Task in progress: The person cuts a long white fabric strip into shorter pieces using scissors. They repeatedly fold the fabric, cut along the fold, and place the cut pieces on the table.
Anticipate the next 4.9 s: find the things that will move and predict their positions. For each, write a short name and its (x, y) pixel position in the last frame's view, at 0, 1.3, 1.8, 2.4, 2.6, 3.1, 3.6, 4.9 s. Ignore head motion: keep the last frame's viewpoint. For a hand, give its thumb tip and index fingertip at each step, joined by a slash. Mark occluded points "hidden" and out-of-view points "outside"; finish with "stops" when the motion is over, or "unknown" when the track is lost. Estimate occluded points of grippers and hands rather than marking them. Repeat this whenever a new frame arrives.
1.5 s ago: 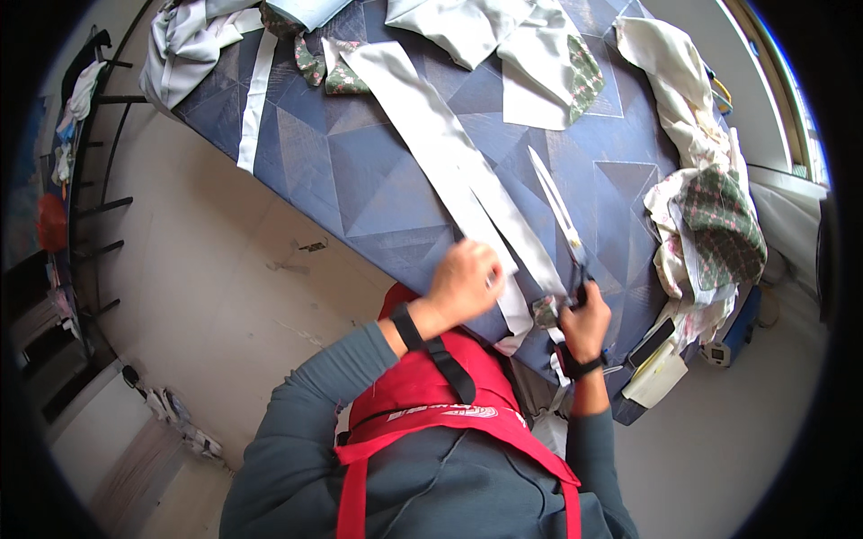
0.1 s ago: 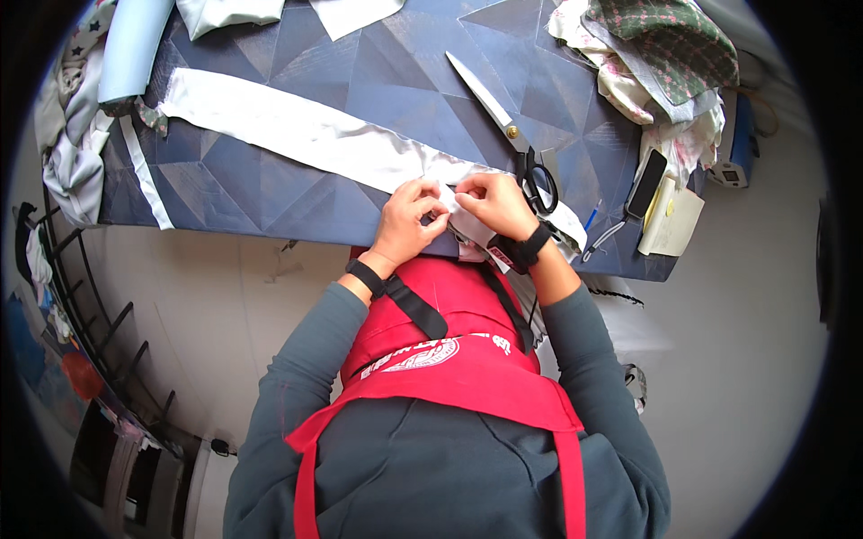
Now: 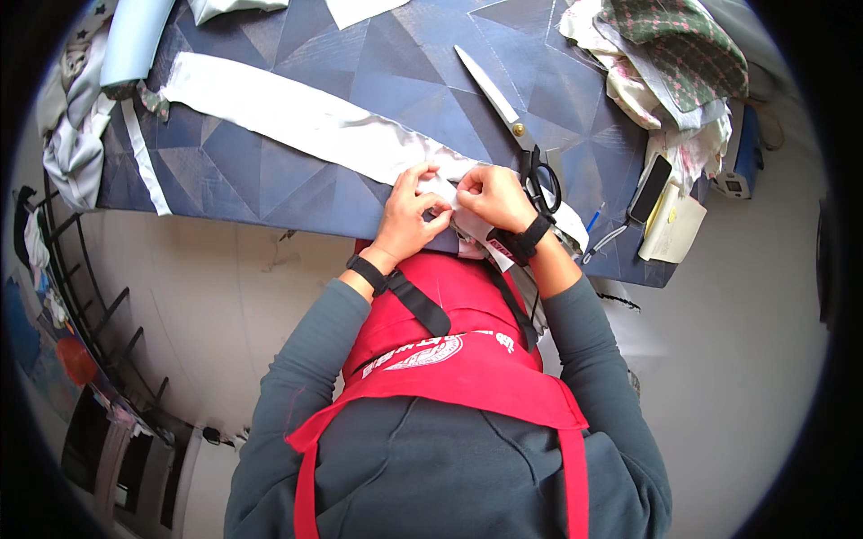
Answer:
large black-handled scissors: (520, 132) (520, 132) (520, 132) (520, 132) (520, 132) (546, 167) (518, 250) (468, 230)
long white fabric strip: (359, 137) (351, 118) (345, 123) (363, 132) (360, 134) (383, 114) (415, 121) (420, 123)
green floral fabric scrap: (154, 100) (150, 101) (152, 102) (157, 97) (155, 126) stops
left hand: (446, 213)/(443, 208) (211, 83)/(193, 63) (208, 84)/(193, 60) (195, 88)/(187, 86) (206, 82)/(180, 73) (467, 213)/(459, 204) (458, 213)/(459, 209) (462, 219)/(461, 215)
right hand: (463, 194)/(464, 191) (467, 191)/(464, 195) (551, 252)/(555, 255) (618, 269)/(620, 254) (551, 206)/(558, 180) (552, 208)/(568, 201) (560, 287)/(568, 275) (512, 262)/(529, 259)

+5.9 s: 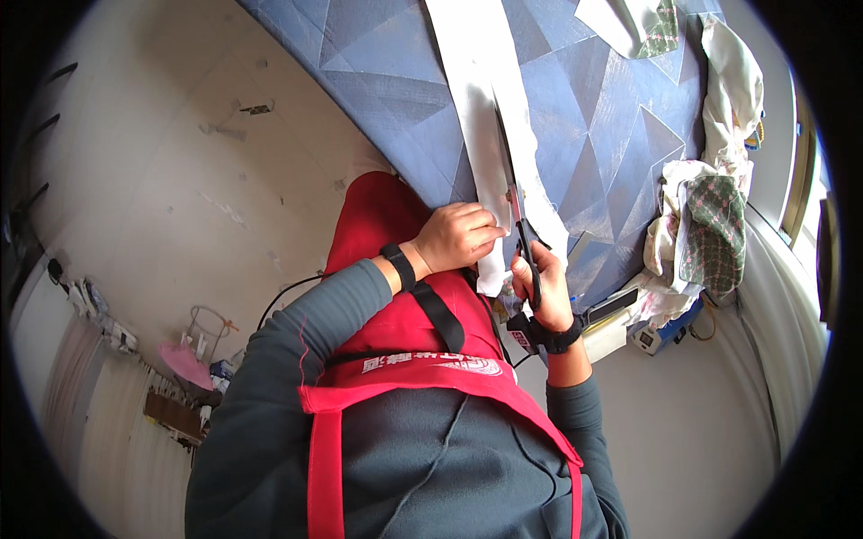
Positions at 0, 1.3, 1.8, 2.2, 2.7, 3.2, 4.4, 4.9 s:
large black-handled scissors: (515, 199) (498, 129) (492, 91) (484, 61) (472, 31) (471, 14) outside outside
long white fabric strip: (488, 101) (476, 64) (469, 58) (459, 39) (452, 36) (454, 50) (454, 62) (449, 64)
left hand: (491, 237)/(501, 232) (486, 247)/(483, 243) (478, 253)/(487, 242) (452, 162)/(452, 150) (426, 47)/(434, 36) (427, 53)/(437, 42) (426, 67)/(440, 49) (424, 67)/(439, 50)
right hand: (507, 259)/(515, 266) (492, 184)/(503, 210) (481, 147)/(495, 173) (477, 116)/(486, 139) (467, 86)/(480, 113) (469, 68)/(483, 93) (456, 8)/(480, 36) outside/(477, 27)

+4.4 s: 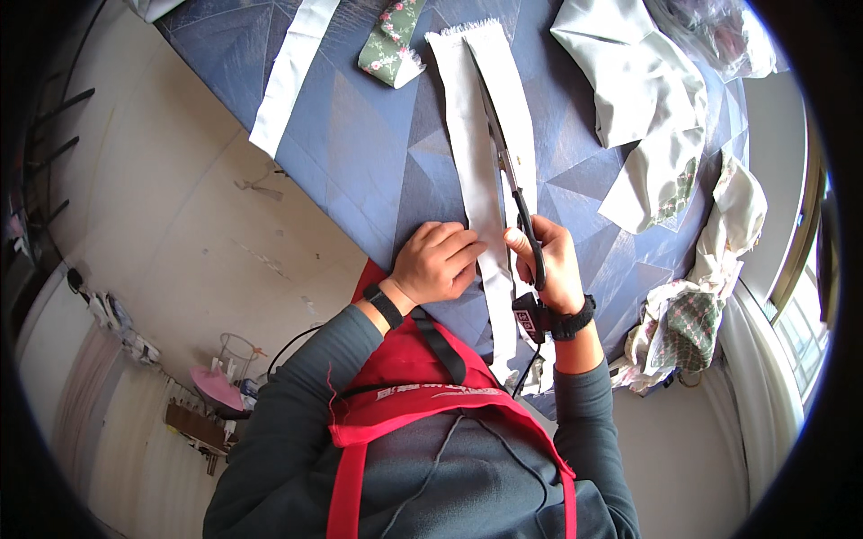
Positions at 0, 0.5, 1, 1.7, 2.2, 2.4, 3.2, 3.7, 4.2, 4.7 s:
large black-handled scissors: (507, 162) (509, 153) (609, 296) (617, 285) stops
long white fabric strip: (489, 216) (484, 212) (468, 230) (464, 215) (464, 215) (464, 215) (464, 221) (452, 255) (451, 283) (436, 258)
green floral fabric scrap: (390, 50) (390, 50) (390, 50) (390, 50) (390, 50) (390, 50) (402, 43) (637, 345) stops
smartphone: (601, 378) (601, 378) (601, 378) (597, 353) (603, 347) (600, 332) (600, 358) stops
left hand: (470, 259)/(483, 245) (469, 256)/(482, 245) (443, 225)/(456, 215) (474, 267)/(487, 257) (426, 244)/(434, 233) (365, 153)/(380, 132) (345, 36)/(350, 16) (470, 304)/(522, 287) (489, 205)/(505, 193) outside
right hand: (501, 232)/(515, 246) (503, 220)/(515, 236) (572, 293)/(565, 306) (582, 342)/(590, 359) (588, 340)/(598, 350) (579, 324)/(597, 335) (481, 307)/(500, 301) (485, 335)/(492, 336) (514, 424)/(518, 404) (517, 429)/(524, 411)

